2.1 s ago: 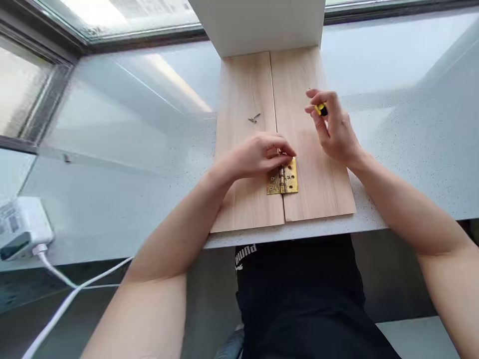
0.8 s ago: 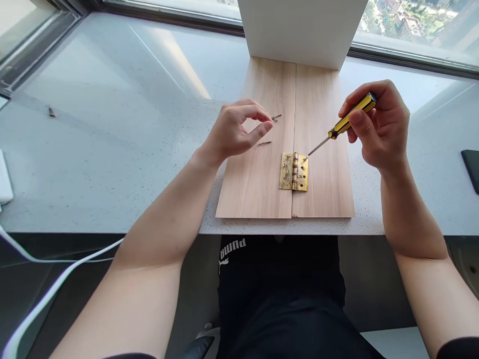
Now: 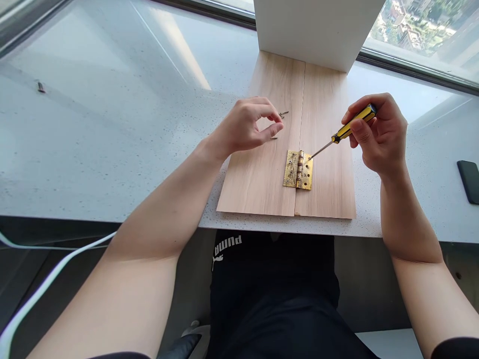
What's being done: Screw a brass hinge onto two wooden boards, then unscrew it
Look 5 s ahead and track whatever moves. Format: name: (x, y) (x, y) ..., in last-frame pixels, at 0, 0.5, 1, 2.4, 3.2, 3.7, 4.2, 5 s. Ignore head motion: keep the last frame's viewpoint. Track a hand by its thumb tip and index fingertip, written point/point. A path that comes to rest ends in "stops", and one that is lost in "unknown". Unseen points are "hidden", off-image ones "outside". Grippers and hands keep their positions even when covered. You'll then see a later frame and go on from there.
yellow and black screwdriver: (344, 131) (340, 134) (340, 133) (334, 128) (336, 134) stops
left hand: (281, 130)/(280, 130) (288, 136)/(286, 137) (295, 148)/(296, 146) (298, 169)/(312, 165) (280, 127)/(284, 125) (282, 129)/(286, 129) (284, 132)/(286, 133) (284, 136)/(285, 137)
right hand: (349, 123)/(348, 116) (341, 139)/(340, 96) (345, 138)/(348, 90) (320, 121)/(330, 111) (322, 122)/(332, 133) (325, 118)/(330, 125) (321, 126)/(334, 133) (336, 121)/(323, 123)

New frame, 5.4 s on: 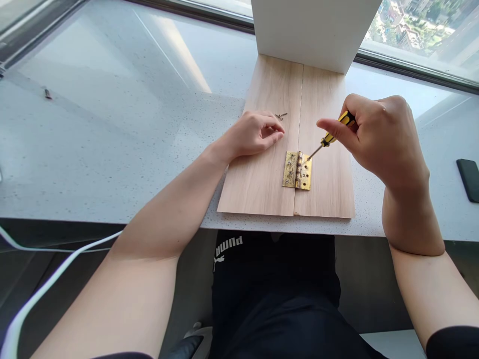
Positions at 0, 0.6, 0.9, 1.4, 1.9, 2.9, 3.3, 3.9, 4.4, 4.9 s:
right hand: (315, 124)/(345, 133) (315, 126)/(326, 135) (330, 127)/(310, 119) (320, 116)/(327, 125) (331, 136)/(317, 132) (321, 129)/(320, 134) (323, 132)/(320, 130) (326, 130)/(322, 130) (331, 130)/(311, 121) (328, 125)/(318, 127)

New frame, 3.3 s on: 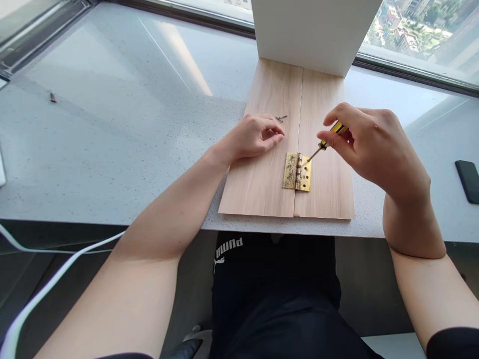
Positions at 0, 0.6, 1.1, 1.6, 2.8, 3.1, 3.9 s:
yellow and black screwdriver: (328, 141) (327, 141) (327, 139) (327, 139) (323, 139) (320, 137) (318, 140)
right hand: (323, 134)/(320, 133) (326, 132)/(322, 132) (331, 132)/(311, 124) (328, 128)/(318, 129) (312, 132)/(315, 126) (323, 129)/(295, 108) (319, 131)/(296, 111)

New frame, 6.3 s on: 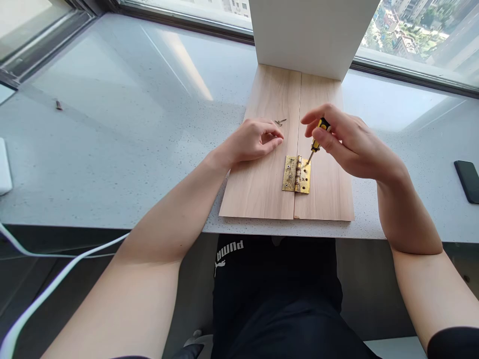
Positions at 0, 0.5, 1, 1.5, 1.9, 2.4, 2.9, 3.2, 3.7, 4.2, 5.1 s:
right hand: (312, 132)/(300, 129) (303, 147)/(320, 140) (307, 134)/(310, 137) (311, 138)/(309, 132) (300, 135)/(336, 137) (311, 133)/(304, 130) (311, 136)/(319, 136) (310, 127)/(347, 135) (311, 141)/(316, 145) (313, 140)/(324, 144) (310, 130)/(316, 140)

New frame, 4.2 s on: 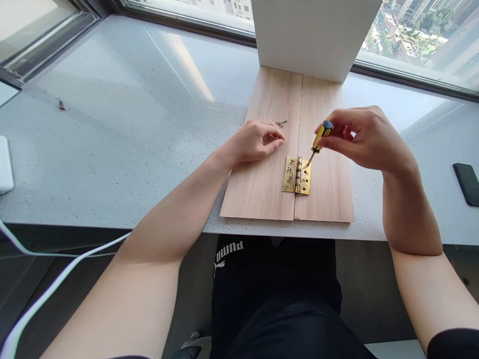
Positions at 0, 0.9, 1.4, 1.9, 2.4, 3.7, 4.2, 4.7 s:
right hand: (314, 142)/(325, 146) (311, 132)/(317, 142) (309, 138)/(320, 147) (306, 132)/(332, 146) (320, 136)/(308, 132) (315, 146)/(304, 133) (315, 144)/(310, 143) (313, 143)/(339, 140)

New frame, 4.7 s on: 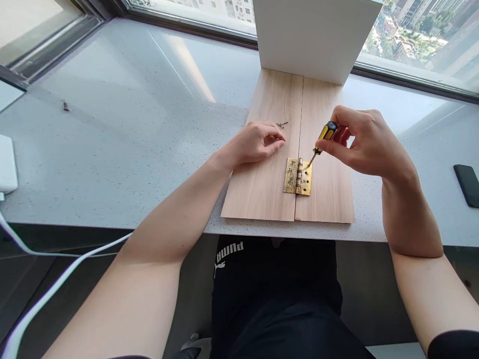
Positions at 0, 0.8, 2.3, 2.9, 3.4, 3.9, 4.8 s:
yellow and black screwdriver: (321, 145) (322, 145) (339, 135) (335, 138) (334, 139) (333, 139) (361, 134)
small metal screw: hidden hidden (277, 145) (305, 166) (304, 169) (305, 170) (308, 166)
left hand: (284, 144)/(285, 145) (284, 145)/(285, 145) (274, 145)/(273, 148) (301, 166)/(307, 167) (302, 169)/(302, 173) (302, 168)/(302, 172) (305, 171)/(303, 165)
right hand: (314, 145)/(340, 141) (309, 134)/(345, 147) (340, 135)/(335, 132) (334, 137)/(330, 138) (332, 137)/(329, 139) (333, 137)/(327, 139) (378, 127)/(384, 111)

